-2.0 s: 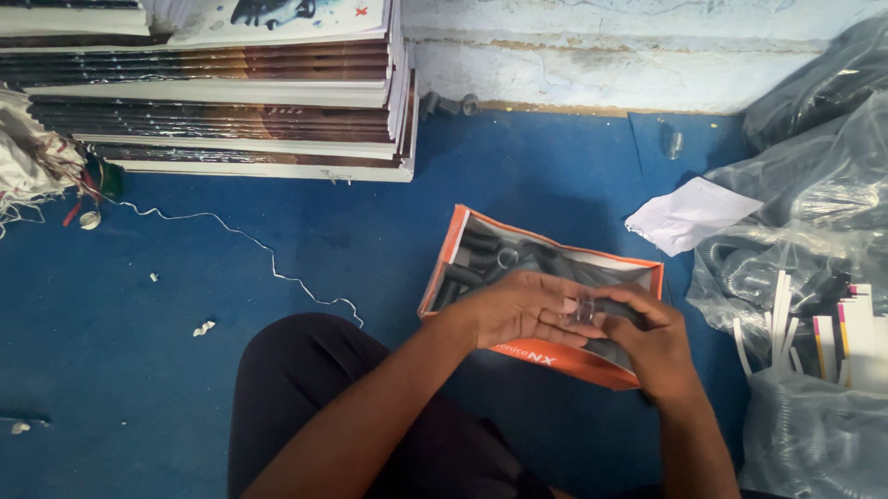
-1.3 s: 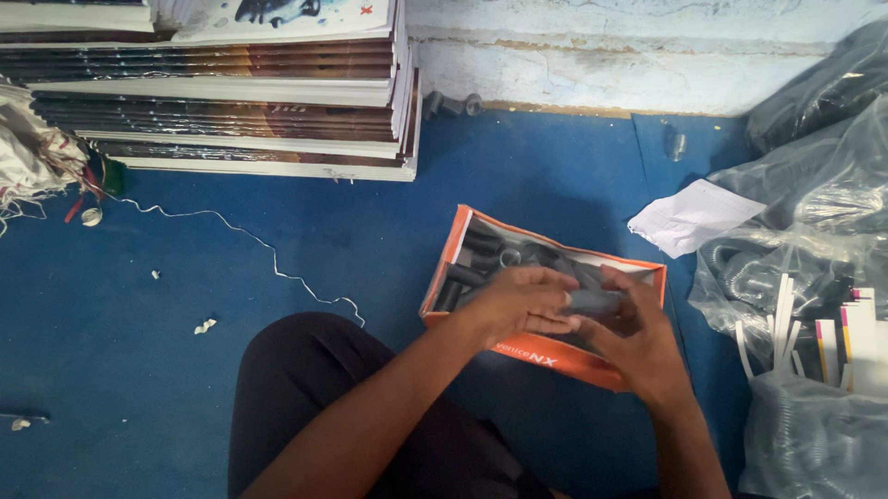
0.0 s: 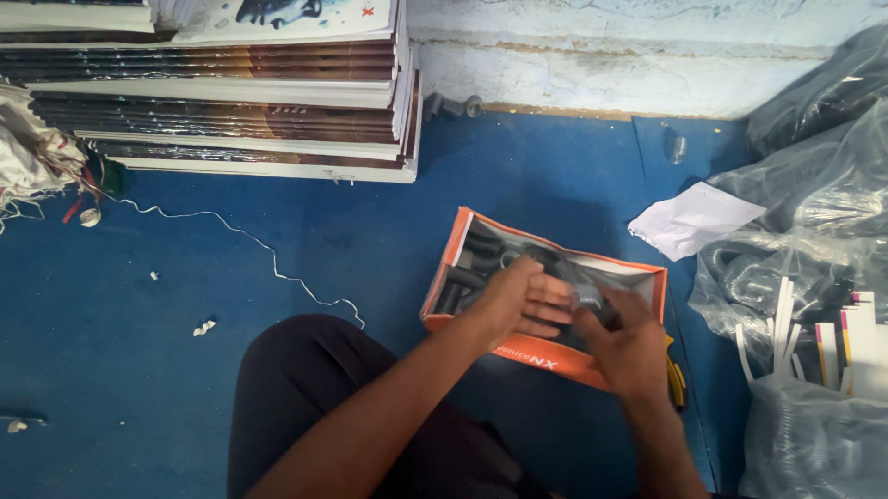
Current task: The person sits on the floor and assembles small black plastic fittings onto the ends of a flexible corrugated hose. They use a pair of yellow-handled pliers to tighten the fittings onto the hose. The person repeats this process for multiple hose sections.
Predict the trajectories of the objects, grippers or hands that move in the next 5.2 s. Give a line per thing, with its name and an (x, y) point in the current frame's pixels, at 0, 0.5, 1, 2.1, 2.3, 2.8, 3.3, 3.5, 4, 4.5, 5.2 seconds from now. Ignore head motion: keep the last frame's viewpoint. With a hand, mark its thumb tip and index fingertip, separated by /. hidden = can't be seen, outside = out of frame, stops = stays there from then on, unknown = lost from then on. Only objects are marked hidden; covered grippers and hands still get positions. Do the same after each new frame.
short grey coil piece: (586, 295) (570, 265) (495, 113) (514, 114) stops
long translucent corrugated hose: hidden hidden hidden hidden hidden (747, 273) (747, 270) (761, 267) (822, 263) (813, 200) (592, 242)
left hand: (534, 262)/(570, 292) (516, 245)/(545, 270) (522, 250)/(535, 263) (525, 258)/(535, 263) (525, 260)/(534, 264) (530, 261)/(538, 267) (530, 261)/(538, 268) (529, 261)/(539, 268) (538, 263)/(543, 271) (561, 268)/(564, 271) (551, 301)/(561, 275)
right hand: (580, 311)/(594, 285) (563, 285)/(567, 286) (552, 152)/(573, 108) (721, 282)/(749, 269) (716, 284)/(753, 288) (719, 281)/(746, 292) (740, 299)/(737, 293) (770, 307)/(766, 261) outside outside (519, 296)/(528, 299)

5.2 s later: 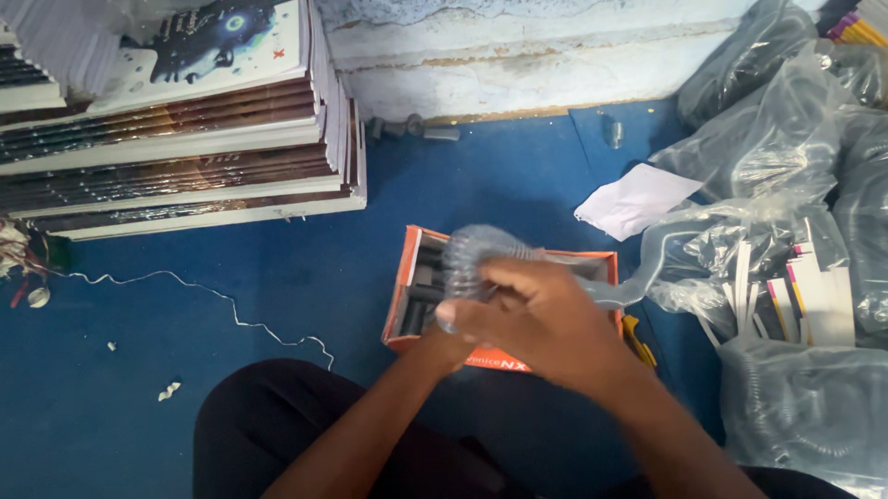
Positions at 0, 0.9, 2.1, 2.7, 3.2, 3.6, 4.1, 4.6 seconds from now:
long translucent corrugated hose: (513, 252) (520, 330) (505, 404) (547, 405) (590, 392) (587, 406) (542, 399) (539, 406)
left hand: (505, 309)/(513, 282) (464, 308)/(505, 300) (483, 356)/(510, 383) (522, 407)/(539, 416) (516, 426)/(534, 402) (539, 396)/(557, 343) (507, 340)/(540, 336) (516, 334)/(530, 279)
right hand: (449, 316)/(464, 315) (646, 264)/(652, 283) (655, 258)/(650, 271) (676, 240)/(667, 246) (706, 282)/(692, 275) (651, 259)/(647, 257) (539, 258)/(522, 273) (555, 269)/(553, 238)

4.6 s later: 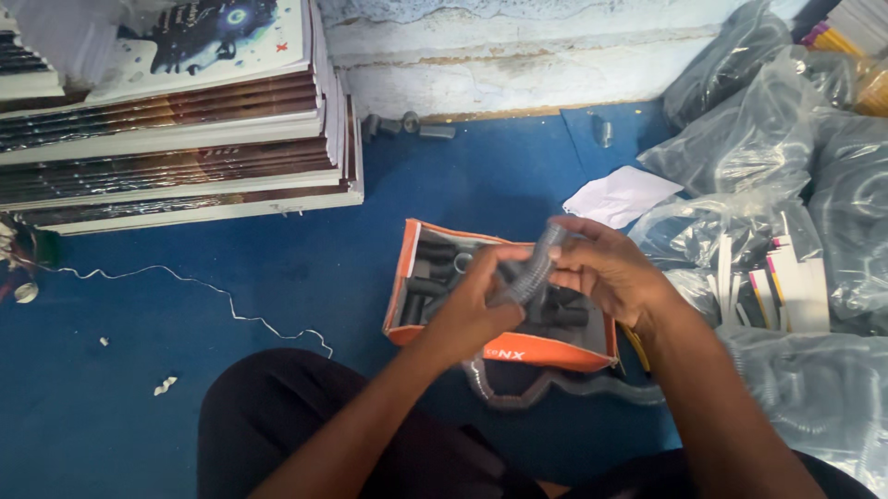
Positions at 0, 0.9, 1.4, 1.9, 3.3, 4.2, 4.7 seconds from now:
left hand: (519, 315)/(532, 261) (534, 274)/(542, 280) (533, 286)/(539, 275) (530, 284)/(537, 275) (535, 287)/(539, 295) (539, 301)/(537, 300) (526, 295)/(536, 291)
right hand: (555, 252)/(551, 223) (547, 299)/(552, 260) (556, 296)/(549, 284) (569, 277)/(559, 272) (558, 308)/(557, 281) (543, 314)/(540, 284) (558, 309)/(550, 281)

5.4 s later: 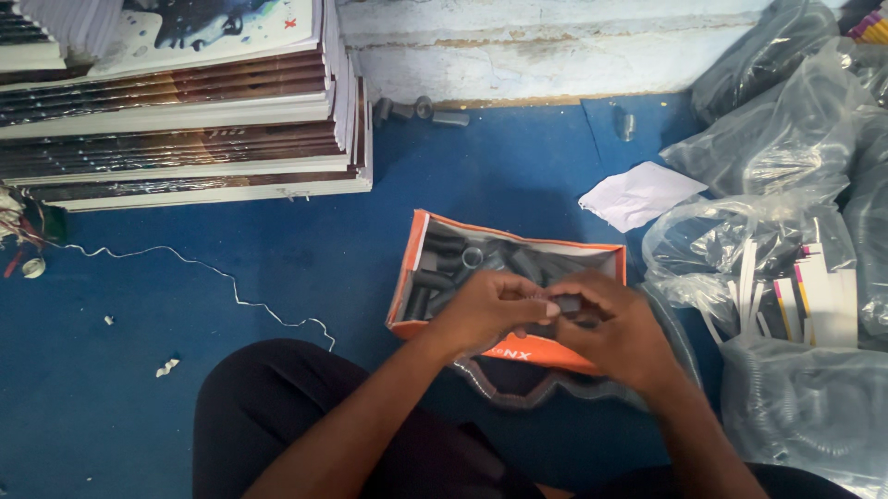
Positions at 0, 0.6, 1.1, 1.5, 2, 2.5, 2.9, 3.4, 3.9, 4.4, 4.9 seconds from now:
right hand: (552, 323)/(551, 291) (563, 318)/(560, 282) (554, 324)/(548, 289) (571, 314)/(569, 283) (551, 325)/(547, 282) (569, 317)/(565, 286) (560, 325)/(555, 287) (559, 327)/(556, 293) (569, 320)/(564, 290) (549, 327)/(546, 291) (567, 320)/(563, 291)

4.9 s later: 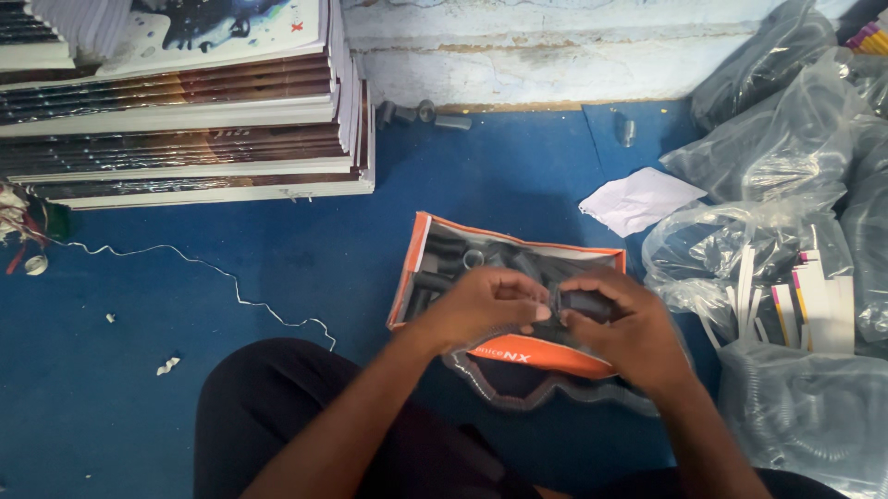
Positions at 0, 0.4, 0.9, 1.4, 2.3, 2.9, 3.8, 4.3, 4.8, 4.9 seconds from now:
right hand: (566, 321)/(563, 293) (562, 327)/(556, 285) (544, 329)/(543, 287) (568, 319)/(564, 289) (552, 329)/(549, 290) (563, 322)/(558, 287) (555, 327)/(554, 294) (565, 327)/(558, 295) (546, 336)/(546, 290) (547, 332)/(548, 292)

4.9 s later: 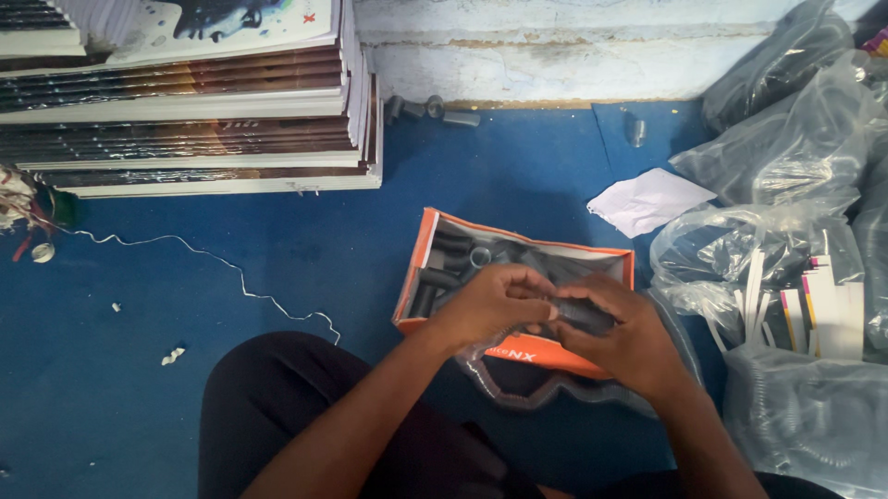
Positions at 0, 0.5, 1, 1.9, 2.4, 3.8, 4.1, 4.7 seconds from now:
yellow-handled pliers: hidden hidden hidden hidden hidden (643, 345) (641, 329) (646, 307)
left hand: (552, 312)/(555, 297) (549, 309)/(555, 290) (550, 311)/(554, 293) (549, 305)/(552, 277) (549, 312)/(554, 285) (537, 282)/(542, 280) (533, 274)/(536, 272) (530, 267)/(533, 267)
right hand: (554, 331)/(556, 291) (578, 321)/(575, 291) (557, 335)/(552, 290) (566, 327)/(561, 289) (544, 334)/(543, 292) (632, 343)/(650, 338) (630, 344)/(646, 349) (640, 322)/(652, 320)

